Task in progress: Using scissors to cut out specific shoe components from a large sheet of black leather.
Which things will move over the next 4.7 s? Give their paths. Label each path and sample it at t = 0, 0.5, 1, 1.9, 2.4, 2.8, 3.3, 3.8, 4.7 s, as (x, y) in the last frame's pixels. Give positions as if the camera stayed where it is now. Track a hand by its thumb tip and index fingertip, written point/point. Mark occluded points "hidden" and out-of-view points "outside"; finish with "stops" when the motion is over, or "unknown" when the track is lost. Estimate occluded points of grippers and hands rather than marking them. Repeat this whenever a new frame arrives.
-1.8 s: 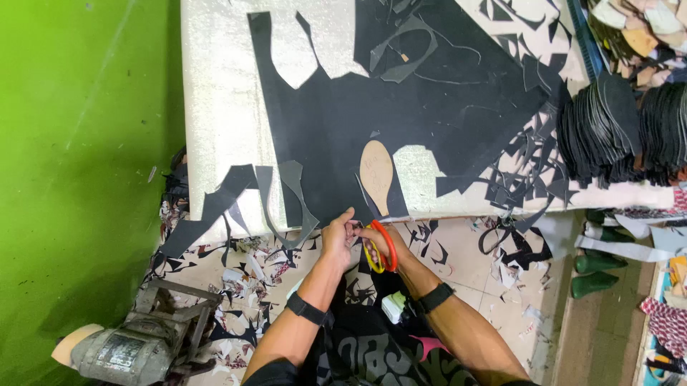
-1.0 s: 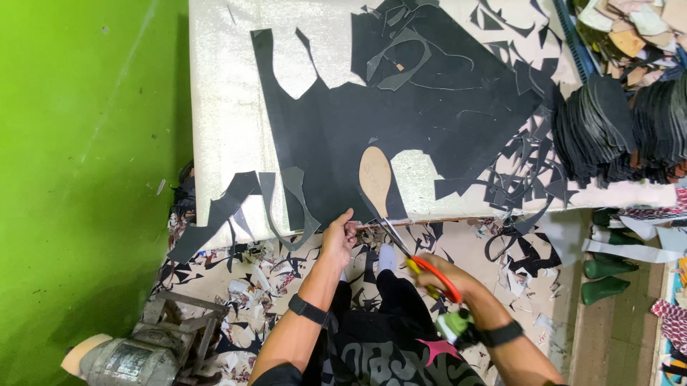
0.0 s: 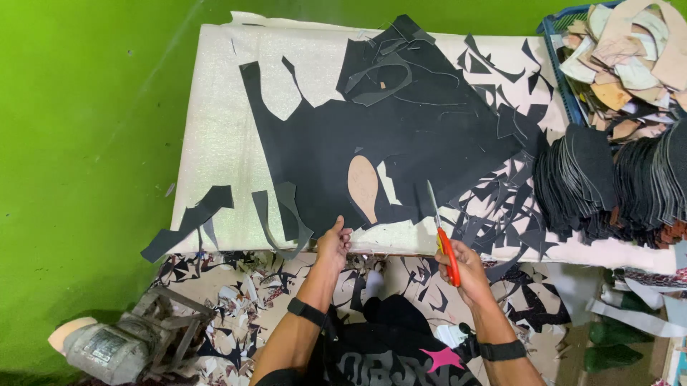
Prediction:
scissors with red and yellow handles: (441, 234) (415, 250) (388, 240) (367, 218) (369, 219) (368, 219) (369, 216) (366, 222) (365, 208)
large black leather sheet: (386, 136) (377, 135) (377, 135) (374, 132) (373, 133) (374, 134) (371, 130) (370, 132) (375, 127)
left hand: (340, 217)/(344, 226) (343, 212)/(344, 221) (345, 215)/(355, 222) (346, 211)/(357, 218) (346, 215)/(355, 223) (347, 216)/(356, 223) (346, 213)/(357, 222) (343, 214)/(353, 224) (329, 211)/(336, 217)
right hand: (438, 256)/(439, 245) (427, 266)/(415, 260) (403, 239)/(387, 251) (368, 232)/(362, 222) (367, 232)/(363, 229) (361, 227)/(362, 235) (362, 228)/(364, 238) (361, 235)/(365, 245) (357, 217)/(353, 218)

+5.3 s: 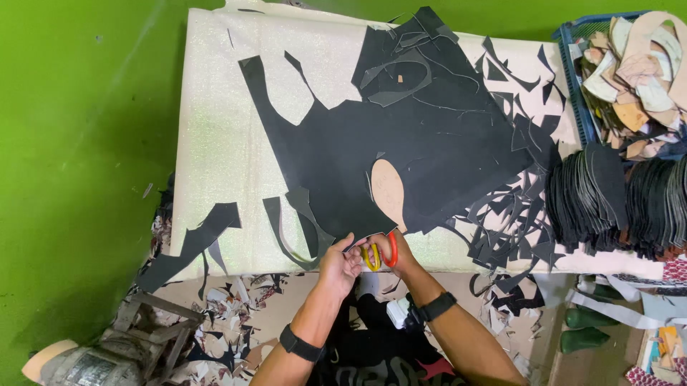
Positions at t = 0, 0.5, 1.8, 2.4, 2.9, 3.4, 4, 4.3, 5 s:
scissors with red and yellow handles: (381, 241) (377, 239) (382, 236) (379, 240) (378, 221) (377, 232) (432, 231) (421, 202) (406, 189)
large black leather sheet: (396, 144) (391, 142) (393, 141) (391, 142) (389, 145) (387, 148) (379, 150) stops
left hand: (351, 235)/(360, 241) (349, 234)/(360, 240) (351, 233)/(361, 244) (351, 233)/(360, 244) (347, 236)/(356, 246) (348, 237)/(355, 248) (369, 248)/(360, 241) (385, 234)/(374, 228) (378, 205)/(362, 208)
right hand: (369, 238)/(365, 240) (366, 232)/(364, 240) (371, 214)/(368, 225) (366, 222)/(370, 237) (371, 212)/(367, 218) (366, 216)/(363, 222) (423, 241)/(426, 252) (413, 215)/(415, 212) (402, 208)/(408, 205)

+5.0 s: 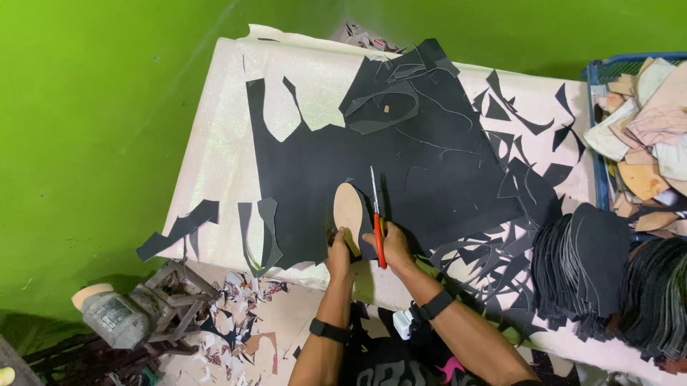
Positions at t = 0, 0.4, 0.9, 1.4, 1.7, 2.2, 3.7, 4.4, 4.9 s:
scissors with red and yellow handles: (377, 218) (380, 209) (368, 214) (363, 228) (380, 224) (377, 214) (343, 211) (405, 230) (428, 300)
tan shoe pattern template: (348, 214) (348, 213) (337, 216) (313, 225) (308, 227) (305, 225) (301, 235) (328, 234) (375, 310)
cut black leather piece: hidden hidden hidden (318, 240) (314, 243) (311, 244) (307, 254) (336, 242) (380, 306)
left hand: (341, 228)/(334, 226) (346, 232)/(338, 230) (330, 215)/(336, 219) (316, 229)/(316, 224) (313, 232)/(315, 224) (309, 233)/(312, 225) (307, 246)/(309, 237) (334, 242)/(334, 229) (377, 276)/(385, 259)
right hand: (365, 236)/(376, 234) (372, 232)/(380, 227) (357, 237)/(365, 232) (358, 232)/(362, 243) (375, 222)/(387, 241) (367, 212)/(385, 233) (335, 216)/(358, 228) (382, 238)/(383, 238) (396, 309)/(402, 293)

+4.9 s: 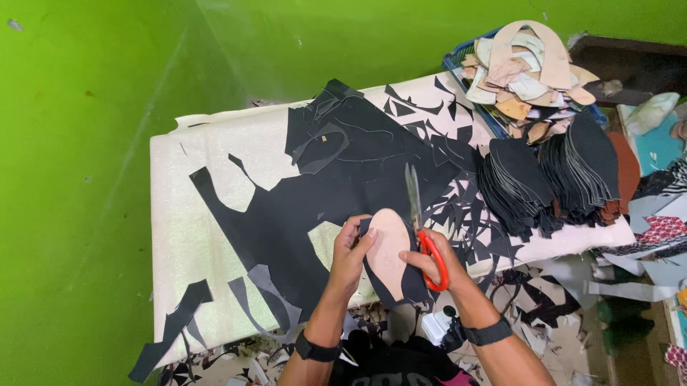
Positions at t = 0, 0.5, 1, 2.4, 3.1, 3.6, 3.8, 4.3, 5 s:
scissors with red and yellow handles: (421, 231) (422, 233) (442, 248) (447, 253) (444, 250) (455, 249) (461, 249) (454, 249) (452, 245)
tan shoe pattern template: (388, 249) (398, 270) (384, 255) (393, 254) (395, 254) (395, 262) (398, 263) (399, 256) (391, 246)
cut black leather piece: (391, 257) (407, 283) (393, 262) (399, 261) (398, 262) (398, 267) (401, 267) (402, 262) (394, 253)
left hand: (376, 233)/(374, 220) (387, 248)/(383, 218) (369, 238)/(357, 210) (371, 231)/(358, 213) (373, 240)/(360, 221) (374, 242)/(354, 233) (377, 240)/(356, 233) (385, 239)/(369, 214) (403, 259)/(392, 244)
right hand: (403, 251)/(401, 241) (411, 263)/(406, 249) (437, 283)/(434, 273) (434, 299)/(429, 265) (436, 290)/(429, 258) (441, 287)/(425, 263) (443, 284)/(429, 264) (439, 283)/(435, 260) (434, 278)/(434, 261)

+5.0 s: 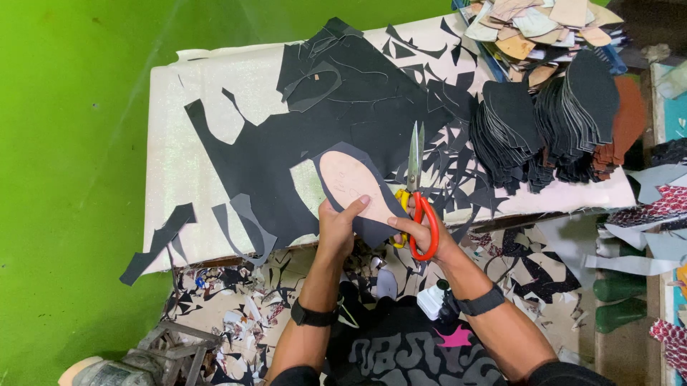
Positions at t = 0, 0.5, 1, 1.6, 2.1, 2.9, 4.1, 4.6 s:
scissors with red and yellow handles: (415, 194) (382, 222) (309, 211) (275, 205) (310, 172) (324, 144) (306, 197) (293, 203)
tan shoe pattern template: (355, 187) (278, 184) (222, 175) (192, 169) (191, 162) (221, 153) (204, 144) (215, 153)
cut black leather piece: (357, 194) (285, 188) (229, 175) (199, 168) (199, 161) (226, 155) (214, 146) (221, 153)
left hand: (364, 199)/(358, 185) (290, 188)/(278, 179) (236, 175)/(225, 167) (203, 168)/(196, 160) (205, 166)/(197, 152) (228, 160)/(226, 146) (244, 157)/(232, 142) (256, 159)/(244, 150)
right hand: (391, 222)/(397, 209) (381, 235)/(369, 231) (300, 230)/(299, 216) (268, 216)/(264, 211) (283, 196)/(288, 182) (290, 167)/(296, 155) (296, 212)/(296, 197) (273, 221)/(288, 210)

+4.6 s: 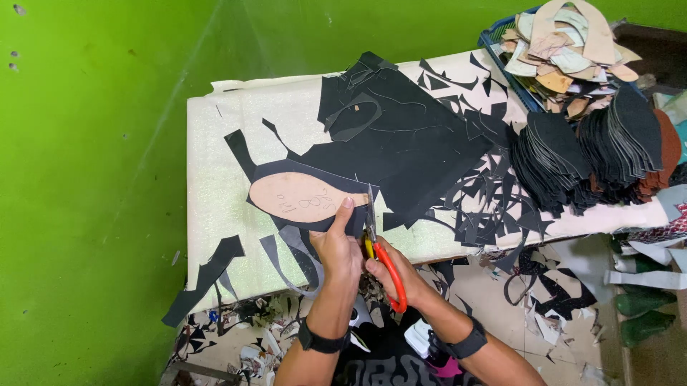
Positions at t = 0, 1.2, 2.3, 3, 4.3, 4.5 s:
scissors with red and yellow handles: (376, 244) (376, 243) (380, 229) (411, 257) (458, 240) (458, 243)
tan shoe pattern template: (303, 197) (301, 202) (312, 195) (318, 178) (386, 174) (385, 177)
cut black leather piece: (308, 197) (307, 201) (317, 196) (322, 180) (388, 179) (387, 181)
left hand: (347, 203)/(330, 193) (345, 202)/(329, 195) (353, 200)/(338, 190) (346, 212)/(337, 192) (420, 210)/(409, 196) (419, 211)/(409, 196)
right hand: (364, 265)/(363, 250) (367, 247)/(376, 269) (371, 227)/(371, 250) (406, 266)/(394, 265) (452, 256)/(461, 267) (447, 258)/(466, 270)

